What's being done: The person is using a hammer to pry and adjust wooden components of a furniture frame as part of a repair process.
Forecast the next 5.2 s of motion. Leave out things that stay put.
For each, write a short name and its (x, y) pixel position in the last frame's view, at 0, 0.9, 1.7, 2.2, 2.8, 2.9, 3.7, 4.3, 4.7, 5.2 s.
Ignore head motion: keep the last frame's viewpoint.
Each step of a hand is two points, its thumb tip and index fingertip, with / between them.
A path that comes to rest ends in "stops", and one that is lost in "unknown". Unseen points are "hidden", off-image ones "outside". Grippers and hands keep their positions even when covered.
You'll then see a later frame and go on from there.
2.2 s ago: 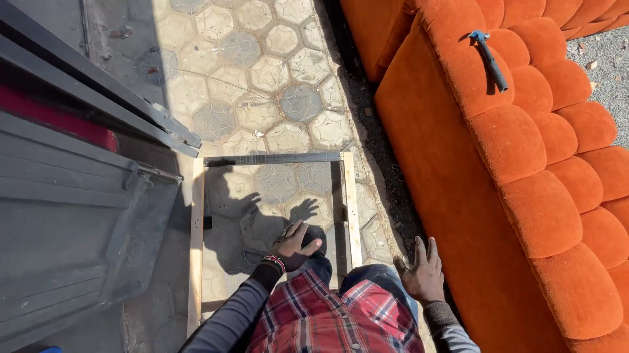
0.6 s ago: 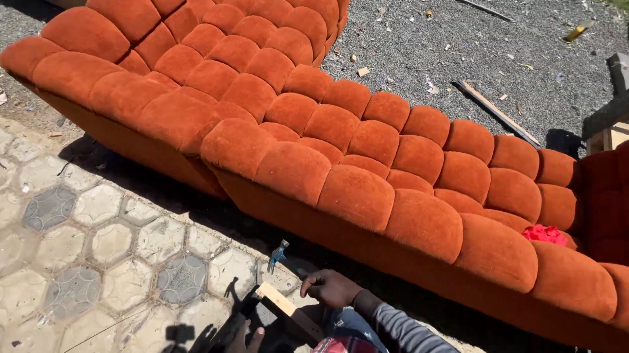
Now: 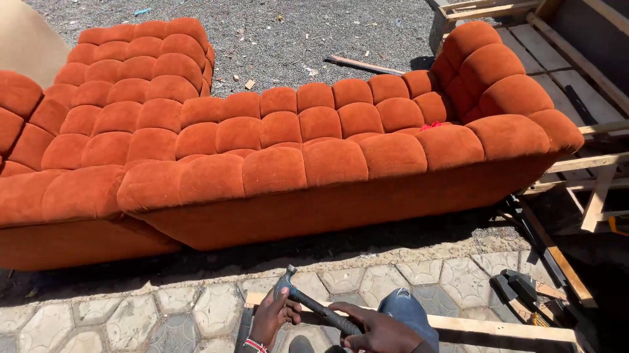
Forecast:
claw hammer with blue and black handle: (314, 305) outside outside outside outside outside outside outside outside outside
tapered wooden leg with black foot: hidden (582, 327) (582, 327) (582, 327) (584, 319) (586, 312) outside outside outside outside
left hand: (287, 287)/(292, 290) outside (598, 344)/outside (555, 318)/(553, 311) (567, 323)/(553, 302) (571, 326)/(552, 306) outside outside outside outside
right hand: (346, 343)/(329, 310) outside outside outside outside outside outside outside outside outside

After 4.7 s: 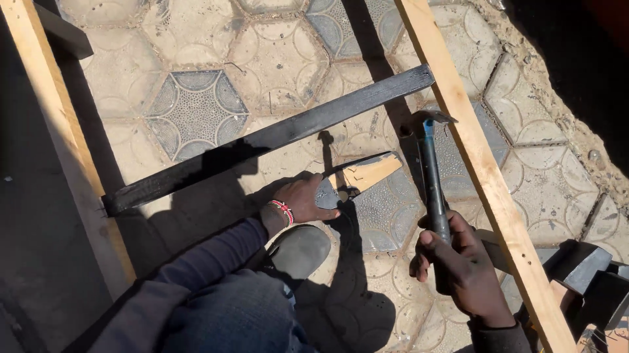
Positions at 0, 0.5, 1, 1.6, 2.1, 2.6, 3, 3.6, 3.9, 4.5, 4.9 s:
claw hammer with blue and black handle: (433, 191) (371, 221) (371, 223) (437, 206) (406, 219) (368, 210) (375, 211) (421, 209) (404, 193) (375, 204) (412, 202)
tapered wooden leg with black foot: (356, 177) (344, 185) (345, 190) (347, 186) (344, 188) (343, 187) (345, 189) (347, 193) (346, 192) (342, 185) (348, 186)
left hand: (338, 215)/(320, 182) (336, 222)/(306, 200) (337, 221)/(311, 205) (334, 221)/(309, 208) (336, 221)/(309, 208) (341, 226)/(310, 212) (342, 222)/(310, 211) (343, 213)/(314, 203) (342, 217)/(311, 210) (347, 207)/(312, 215) (353, 199)/(317, 213)
right hand: (420, 238)/(420, 231) (366, 222)/(353, 246) (381, 218)/(358, 246) (427, 221)/(382, 241) (395, 224)/(366, 248) (374, 215)/(363, 249) (382, 214)/(368, 249) (408, 217)/(377, 240) (408, 204)/(380, 235) (384, 208)/(369, 246) (416, 203)/(386, 236)

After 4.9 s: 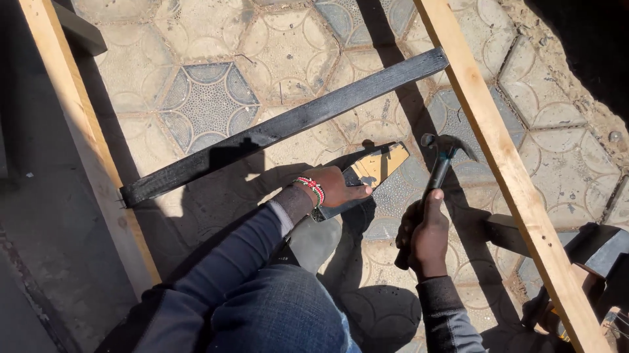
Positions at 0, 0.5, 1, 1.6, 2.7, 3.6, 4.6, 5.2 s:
claw hammer with blue and black handle: (432, 186) (398, 188) (411, 184) (400, 194) (400, 233) (516, 303) stops
tapered wooden leg with black foot: (364, 175) (364, 170) (367, 170) (363, 176) (364, 179) outside outside outside
left hand: (369, 187)/(332, 202) (379, 183)/(339, 187) (375, 184)/(339, 190) (377, 182)/(334, 191) (373, 187)/(329, 192) outside (511, 304)/(563, 290) (490, 303)/(557, 287)
right hand: (436, 188)/(405, 222) (410, 190)/(393, 222) (414, 189)/(391, 225) (411, 187)/(393, 227) (398, 249)/(406, 250) outside outside outside

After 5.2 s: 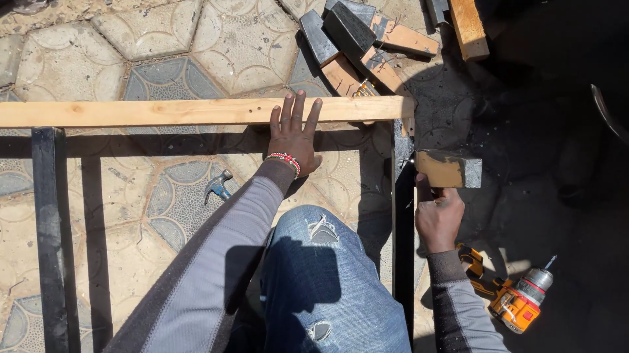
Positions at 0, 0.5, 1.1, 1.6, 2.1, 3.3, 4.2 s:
tapered wooden leg with black foot: (447, 171) (445, 173) (437, 172) (429, 173) (432, 173) (397, 129) (438, 200)
wooden frame with black crossbars: (54, 245) (54, 245) (54, 245) (54, 245) (39, 251) (6, 237) (30, 269)
left hand: (318, 160)/(317, 102) (319, 161)/(317, 102) (320, 159)/(317, 102) (320, 159)/(316, 103) (251, 122)/(263, 95) (228, 109)/(235, 84) (258, 141)/(267, 118)
right hand: (421, 178)/(424, 175) (409, 183)/(423, 178) (405, 177)/(408, 172) (407, 177)/(409, 175) (405, 175)/(404, 181) (390, 156)/(390, 146) (421, 197)/(424, 198)

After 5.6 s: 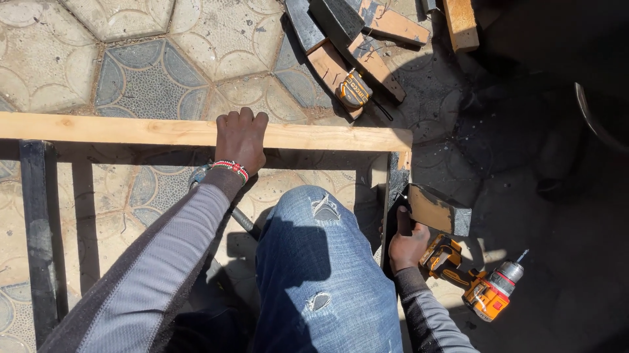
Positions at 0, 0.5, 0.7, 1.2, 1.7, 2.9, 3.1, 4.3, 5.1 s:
claw hammer with blue and black handle: (241, 217) (241, 217) (241, 217) (241, 217) (241, 217) (215, 217) (242, 188) (154, 203) (179, 221)
tapered wooden leg with black foot and bent nails: (356, 45) (356, 45) (356, 45) (352, 30) (365, 33) (136, 209) (166, 234) (173, 204) (179, 206)
wooden frame with black crossbars: (44, 255) (43, 271) (81, 288) stops
left hand: (252, 145)/(262, 127) (261, 142)/(269, 114) (265, 149)/(263, 102) (132, 250)/(124, 222) (112, 313)/(113, 297) (157, 260)/(122, 254) (176, 264)/(150, 266) (198, 241)/(165, 243) (199, 242)/(168, 240)
right hand: (417, 214)/(414, 219) (408, 210)/(412, 204) (394, 246)/(421, 241) (349, 63)/(371, 52) (356, 65)/(383, 66) (178, 209)/(200, 193) (233, 210)/(258, 199) (148, 228)/(174, 224) (167, 233)/(193, 232)

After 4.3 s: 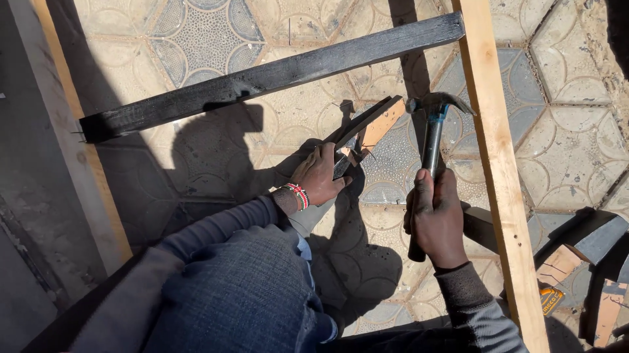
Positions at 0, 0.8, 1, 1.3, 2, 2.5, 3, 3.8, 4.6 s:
claw hammer with blue and black handle: (429, 165) (397, 182) (420, 176) (406, 177) (389, 184) (397, 179) (432, 163) (379, 186) (395, 178)
tapered wooden leg with black foot and bent nails: (364, 137) (362, 143) (360, 145) (360, 142) (350, 144) (352, 155) (364, 139) (357, 151) (359, 143)
left hand: (343, 180)/(331, 146) (344, 182)/(333, 147) (343, 179)/(331, 147) (344, 177)/(330, 147) (332, 164)/(313, 144) (332, 168)/(321, 147) (330, 177)/(328, 152) (346, 184)/(337, 159) (345, 161)/(326, 142)
right hand: (415, 174)/(411, 190) (399, 184)/(396, 203) (417, 177)/(407, 195) (403, 183)/(396, 200) (380, 202)/(378, 220) (398, 185)/(385, 210) (419, 198)/(402, 222) (383, 191)/(377, 214) (401, 179)/(389, 215)

